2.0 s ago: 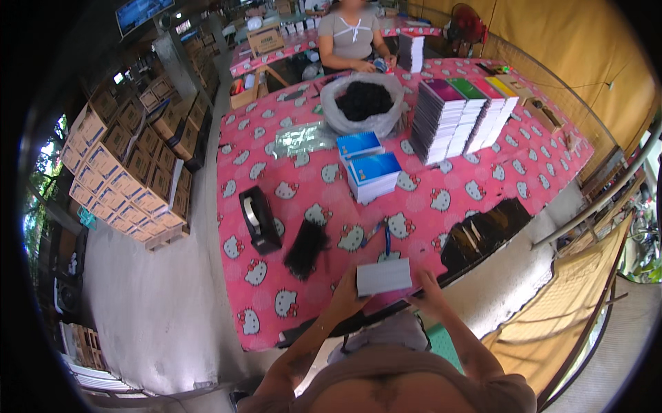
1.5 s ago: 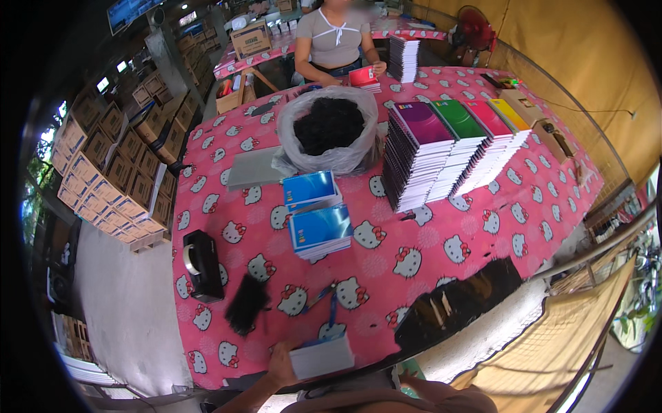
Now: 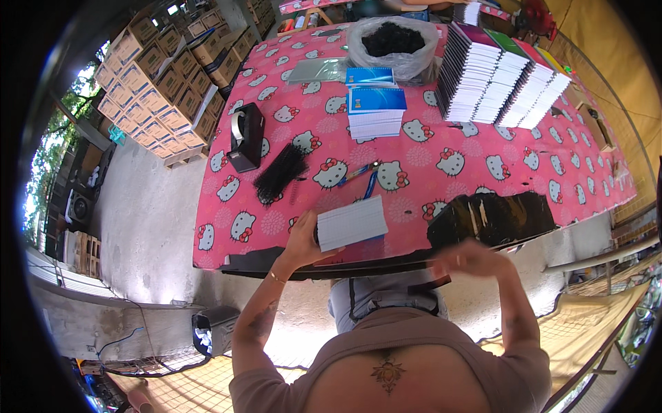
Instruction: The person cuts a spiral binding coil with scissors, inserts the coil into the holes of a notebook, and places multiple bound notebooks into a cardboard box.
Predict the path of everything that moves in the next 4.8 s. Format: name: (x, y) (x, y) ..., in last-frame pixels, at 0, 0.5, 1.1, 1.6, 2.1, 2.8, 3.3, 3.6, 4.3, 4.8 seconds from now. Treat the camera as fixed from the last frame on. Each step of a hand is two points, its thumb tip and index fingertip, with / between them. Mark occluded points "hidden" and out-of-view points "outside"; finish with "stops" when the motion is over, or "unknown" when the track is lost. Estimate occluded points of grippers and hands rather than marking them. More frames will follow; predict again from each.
stack of unbound blue notebooks: (352, 224) (350, 216) (385, 153) stops
blue-handled cutting pliers: (365, 177) (365, 177) (345, 149) (337, 155) stops
small blue notebook: hidden hidden hidden hidden hidden hidden hidden (389, 143) (394, 149) (407, 199)
left hand: (341, 247)/(327, 218) (342, 239)/(333, 208) (354, 149)/(333, 137) (290, 166)/(280, 151) (325, 189)/(316, 178) (391, 158)/(390, 152) (389, 153)/(387, 148) (389, 152)/(386, 148) (389, 151)/(387, 144) (389, 206)/(402, 185)
right hand: (440, 268)/(429, 267) (364, 175)/(358, 157) (397, 138)/(405, 125) (399, 166)/(391, 156) (400, 170)/(394, 155) (412, 184)/(415, 163) (409, 176)/(409, 157) (412, 173)/(412, 155) (413, 165)/(415, 144) (405, 208)/(408, 183)

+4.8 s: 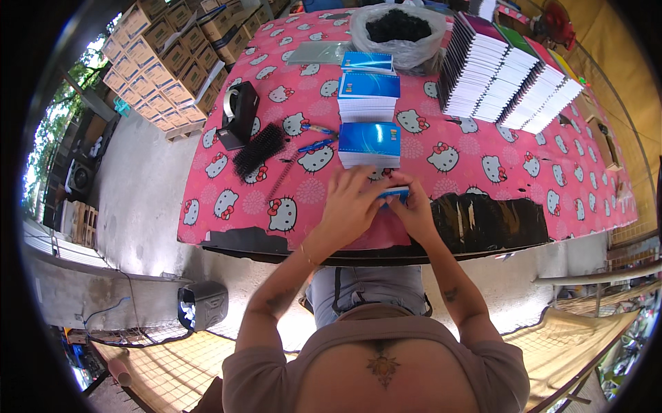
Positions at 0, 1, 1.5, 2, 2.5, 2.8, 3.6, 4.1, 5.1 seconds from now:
small blue notebook: (389, 192) (370, 206) (369, 210) (368, 216) (367, 218) (367, 221) (370, 222) (357, 220) (390, 211)
black spiral binding coil: (280, 180) (279, 190) (314, 212) (324, 214) hidden hidden hidden (352, 216) (392, 197)
left hand: (369, 197)/(384, 176) (296, 185)/(292, 171) (324, 210)/(325, 202) (335, 219)/(335, 201) (360, 225)/(331, 187) (353, 204)/(317, 163) (374, 230)/(348, 186) (386, 249)/(369, 207) (348, 171)/(354, 155)
right hand: (388, 200)/(393, 175) (379, 210)/(374, 198) (380, 213)/(375, 201) (379, 221)/(372, 209) (374, 218)/(369, 204) (371, 221)/(367, 209) (367, 227)/(359, 212) (371, 229)/(363, 214) (393, 204)/(388, 191)

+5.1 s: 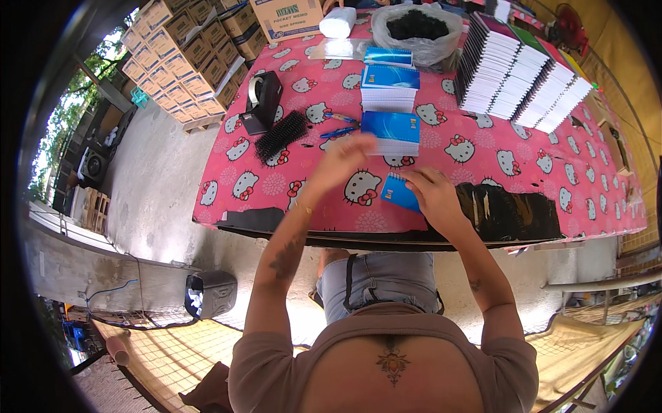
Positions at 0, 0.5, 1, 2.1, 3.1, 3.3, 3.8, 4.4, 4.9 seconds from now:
blue-handled cutting pliers: (343, 125) (333, 153) (364, 210) (334, 175) stops
small blue notebook: (404, 194) (388, 196) (387, 196) (475, 163) stops
small blue notebook: (390, 126) (390, 126) (390, 126) (406, 180) (391, 191) (392, 194) (391, 194) (391, 205) (393, 202)
black spiral binding coil: (407, 181) (390, 183) (388, 185) (462, 163) stops
black spiral binding coil: hidden hidden hidden hidden hidden (298, 141) (342, 184) (353, 193) hidden
left hand: (363, 157)/(370, 142) (335, 164)/(327, 146) (350, 206)/(368, 205) (390, 176)/(394, 158) (299, 149)/(298, 132) (304, 153)/(303, 138) (349, 190)/(351, 177) (363, 201)/(363, 185) (387, 218)/(363, 180)
right hand: (407, 188)/(402, 175) (389, 190)/(388, 177) (385, 190)/(386, 182) (419, 187)/(427, 162) (401, 197)/(397, 185) (401, 201)/(396, 188) (400, 199)/(396, 188) (403, 208)/(398, 197) (403, 203)/(399, 190)

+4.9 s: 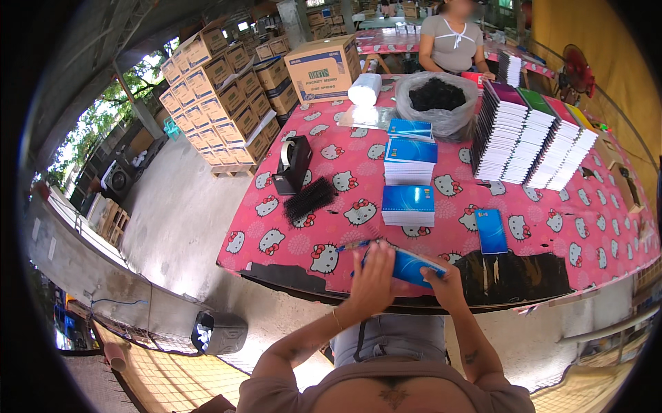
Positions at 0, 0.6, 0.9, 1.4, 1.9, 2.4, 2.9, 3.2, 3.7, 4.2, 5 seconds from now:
blue-handled cutting pliers: (354, 246) (354, 246) (354, 246) (354, 246) (354, 246) (354, 246) (372, 250) (389, 269) (394, 266) (384, 263) (371, 257)
small blue notebook: (413, 267) (414, 274) (413, 276) (416, 268) (406, 267) (417, 258) (416, 254) (416, 251) (417, 252) (486, 227) (490, 230)
small blue notebook: (408, 198) (408, 198) (408, 198) (408, 198) (408, 198) (408, 198) (408, 198) (408, 198) (408, 198) (408, 198) (422, 259)
black spiral binding coil: hidden hidden hidden (416, 264) (409, 259) (421, 254) (416, 248) (416, 244) (417, 244) (491, 216) (503, 229)
left hand: (406, 282)/(387, 247) (411, 271)/(397, 230) (419, 279)/(406, 237) (425, 293)/(415, 254) (431, 301)/(424, 260) (421, 284)/(416, 258) (371, 251)/(369, 233) (377, 262)/(386, 262) (386, 260)/(395, 258) (393, 238)/(394, 224) (326, 202)/(324, 193)
right hand: (421, 269)/(419, 257) (421, 274)/(417, 264) (418, 275)/(414, 264) (417, 274)/(414, 260) (418, 275)/(415, 261) (414, 277)/(420, 256) (418, 255)/(419, 244) (418, 251)/(419, 240) (416, 249)/(418, 240) (492, 220)/(490, 212) (430, 261)/(438, 247)

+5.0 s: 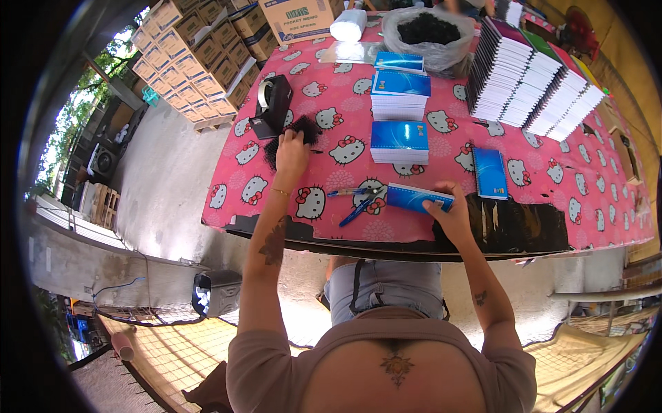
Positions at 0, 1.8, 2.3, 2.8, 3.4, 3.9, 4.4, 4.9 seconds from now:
black spiral binding coil: hidden hidden hidden hidden hidden (300, 138) (373, 190) (374, 192)

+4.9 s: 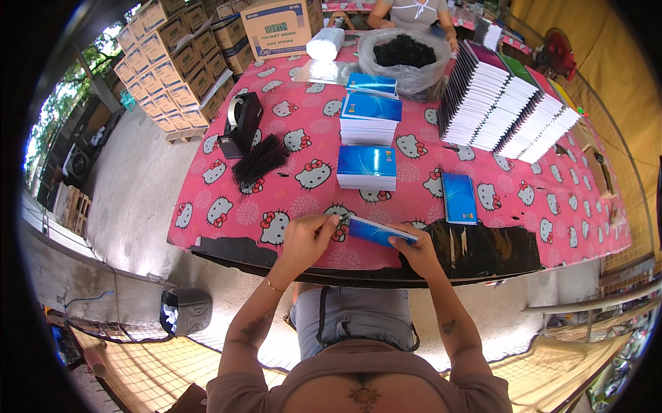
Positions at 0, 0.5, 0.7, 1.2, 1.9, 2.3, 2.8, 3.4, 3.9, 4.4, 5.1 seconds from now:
small blue notebook: (383, 233) (380, 239) (379, 242) (380, 242) (380, 240) (379, 247) (380, 245) (378, 242) (377, 242) (368, 245) (383, 233)
black spiral binding coil: (336, 220) (343, 223) (344, 224) (348, 224) (352, 225) (359, 229) (370, 237) (374, 234) (376, 236) (369, 239) (387, 227)
left hand: (337, 223)/(335, 219) (349, 234)/(350, 211) (363, 243)/(354, 215) (370, 257)/(347, 214) (353, 238)/(356, 218) (368, 235)/(344, 195) (377, 259)/(358, 214) (365, 243)/(355, 208) (382, 260)/(363, 216) (394, 281)/(387, 239) (390, 263)/(381, 230)
right hand: (391, 239)/(387, 227) (388, 244)/(383, 232) (387, 245)/(382, 232) (389, 245)/(386, 231) (388, 249)/(384, 235) (384, 249)/(381, 234) (386, 249)/(380, 236) (382, 247)/(378, 235) (380, 245)/(375, 235) (382, 255)/(376, 237) (381, 251)/(386, 223)

